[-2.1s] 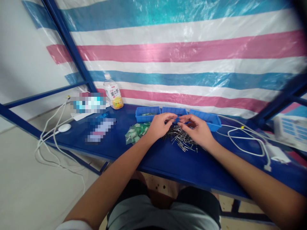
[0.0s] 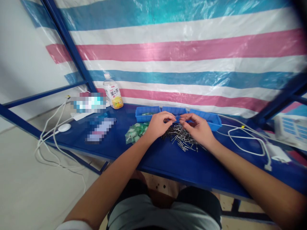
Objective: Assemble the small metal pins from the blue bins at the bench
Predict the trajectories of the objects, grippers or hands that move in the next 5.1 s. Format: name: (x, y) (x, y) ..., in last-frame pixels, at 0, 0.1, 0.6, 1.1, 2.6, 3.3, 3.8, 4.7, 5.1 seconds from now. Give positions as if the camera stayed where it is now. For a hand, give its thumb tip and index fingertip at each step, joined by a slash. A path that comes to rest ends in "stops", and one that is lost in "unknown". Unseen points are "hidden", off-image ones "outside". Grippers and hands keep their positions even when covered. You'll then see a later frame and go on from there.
small metal pins: (179, 120) (179, 120) (176, 122) (177, 122) (199, 110) (198, 113) (184, 118) (178, 121) (179, 122)
left hand: (173, 121)/(177, 121) (174, 122)/(178, 122) (177, 121)/(178, 114) (177, 120)/(178, 113) (180, 133)/(178, 128) (179, 133)/(179, 132) (176, 122)/(178, 122) (175, 117)/(181, 113) (179, 119)/(182, 112)
right hand: (180, 121)/(180, 118) (181, 122)/(181, 115) (178, 125)/(178, 123) (178, 125)/(178, 128) (197, 111)/(195, 112) (198, 108)/(195, 116) (185, 116)/(185, 118) (178, 125)/(179, 121) (177, 126)/(183, 122)

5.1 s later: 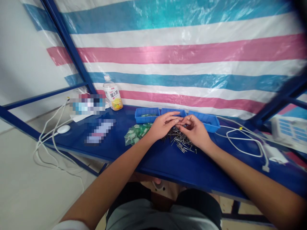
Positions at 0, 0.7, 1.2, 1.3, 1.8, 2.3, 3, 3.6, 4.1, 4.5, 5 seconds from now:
small metal pins: (178, 123) (178, 122) (177, 119) (174, 118) (177, 122) (178, 121) (177, 122) (177, 121) (178, 124) (178, 122) (178, 121)
left hand: (178, 121)/(181, 114) (176, 123)/(181, 120) (172, 120)/(175, 113) (172, 120)/(174, 110) (174, 124)/(177, 113) (176, 122)/(178, 115) (175, 123)/(178, 117) (175, 124)/(175, 123) (177, 123)/(178, 115) (178, 124)/(180, 122) (177, 123)/(179, 121)
right hand: (176, 127)/(182, 123) (180, 126)/(179, 124) (180, 123)/(180, 120) (181, 122)/(181, 119) (180, 125)/(178, 123) (182, 125)/(177, 117) (179, 126)/(176, 122) (182, 122)/(179, 119) (178, 127)/(175, 129) (179, 125)/(176, 127) (178, 124)/(176, 125)

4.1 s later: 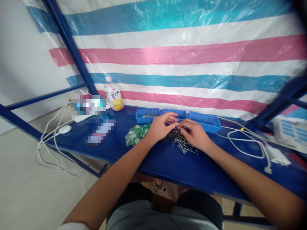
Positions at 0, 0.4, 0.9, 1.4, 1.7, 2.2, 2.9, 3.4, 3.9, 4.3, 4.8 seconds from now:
small metal pins: (178, 125) (179, 122) (179, 122) (191, 116) (190, 116) (189, 116) (177, 123) stops
left hand: (178, 124)/(179, 116) (179, 124)/(181, 122) (178, 123)/(179, 122) (180, 136)/(179, 127) (174, 131)/(174, 129) (171, 131)/(174, 130) (173, 124)/(177, 119) (177, 124)/(180, 119) (177, 125)/(183, 120) (178, 125)/(180, 122) (176, 125)/(177, 125)
right hand: (179, 128)/(176, 129) (180, 125)/(177, 127) (179, 124)/(177, 126) (190, 113)/(189, 120) (190, 113)/(188, 121) (189, 114)/(187, 122) (179, 125)/(179, 123) stops

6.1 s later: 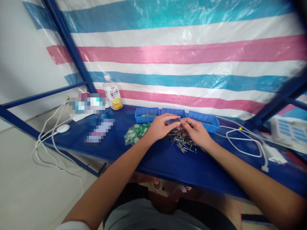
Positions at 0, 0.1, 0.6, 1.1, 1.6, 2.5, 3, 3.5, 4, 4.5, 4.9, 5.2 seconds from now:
small metal pins: (181, 123) (181, 123) (179, 122) (185, 117) (183, 119) (177, 123) (179, 122) (177, 123) (176, 120) (176, 123) (180, 121) (179, 121)
left hand: (179, 123)/(181, 119) (179, 123)/(182, 120) (178, 122)/(181, 119) (174, 132)/(175, 128) (172, 131)/(175, 129) (177, 123)/(178, 121) (177, 121)/(178, 116) (176, 124)/(180, 120) (174, 122)/(170, 117) (172, 125)/(178, 121) (179, 123)/(179, 121) (178, 123)/(179, 121)
right hand: (181, 122)/(177, 126) (181, 122)/(177, 125) (179, 124)/(176, 126) (184, 115)/(182, 122) (184, 117)/(181, 124) (177, 127)/(178, 123) (181, 125)/(179, 121) (179, 126)/(177, 123) (179, 124)/(178, 121) (177, 127)/(179, 125) (180, 123)/(183, 121) (180, 124)/(181, 120)

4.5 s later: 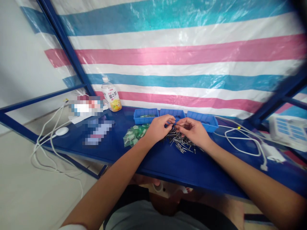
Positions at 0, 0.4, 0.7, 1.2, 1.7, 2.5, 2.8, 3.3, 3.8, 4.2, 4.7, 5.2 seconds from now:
small metal pins: (175, 124) (178, 121) (178, 121) (178, 121) (184, 117) (180, 121) (175, 123) (177, 123) (176, 123) stops
left hand: (171, 126)/(176, 122) (177, 123)/(178, 122) (177, 124)/(178, 122) (176, 122)/(178, 119) (173, 132)/(173, 128) (170, 125)/(174, 121) (174, 123)/(176, 115) (175, 124)/(177, 117) (174, 124)/(179, 123) (175, 123)/(179, 116) (175, 122)/(177, 118) (173, 123)/(180, 121)
right hand: (175, 128)/(178, 126) (179, 124)/(181, 122) (178, 125)/(179, 120) (178, 124)/(177, 123) (184, 115)/(181, 123) (181, 118)/(180, 125) (177, 126)/(177, 123) (178, 126)/(177, 120) (177, 125)/(177, 125) (177, 126)/(176, 119) (177, 125)/(177, 123) (176, 128)/(176, 125)

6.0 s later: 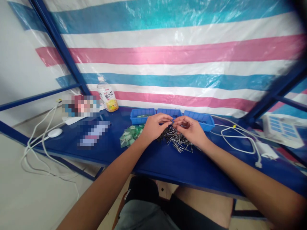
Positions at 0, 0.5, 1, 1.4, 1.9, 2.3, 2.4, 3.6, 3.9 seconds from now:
left hand: (171, 123)/(173, 120) (172, 122)/(172, 118) (172, 123)/(175, 118) (172, 124)/(177, 120) (171, 123)/(173, 121) (172, 126)/(174, 125) (171, 124)/(173, 122) (168, 131)/(171, 130) (167, 129)/(170, 129)
right hand: (173, 126)/(175, 123) (176, 126)/(171, 118) (176, 126)/(172, 115) (175, 125)/(174, 124) (174, 125)/(173, 121) (174, 125)/(174, 124) (174, 125)/(174, 124) (174, 125)/(176, 130) (174, 126)/(175, 130)

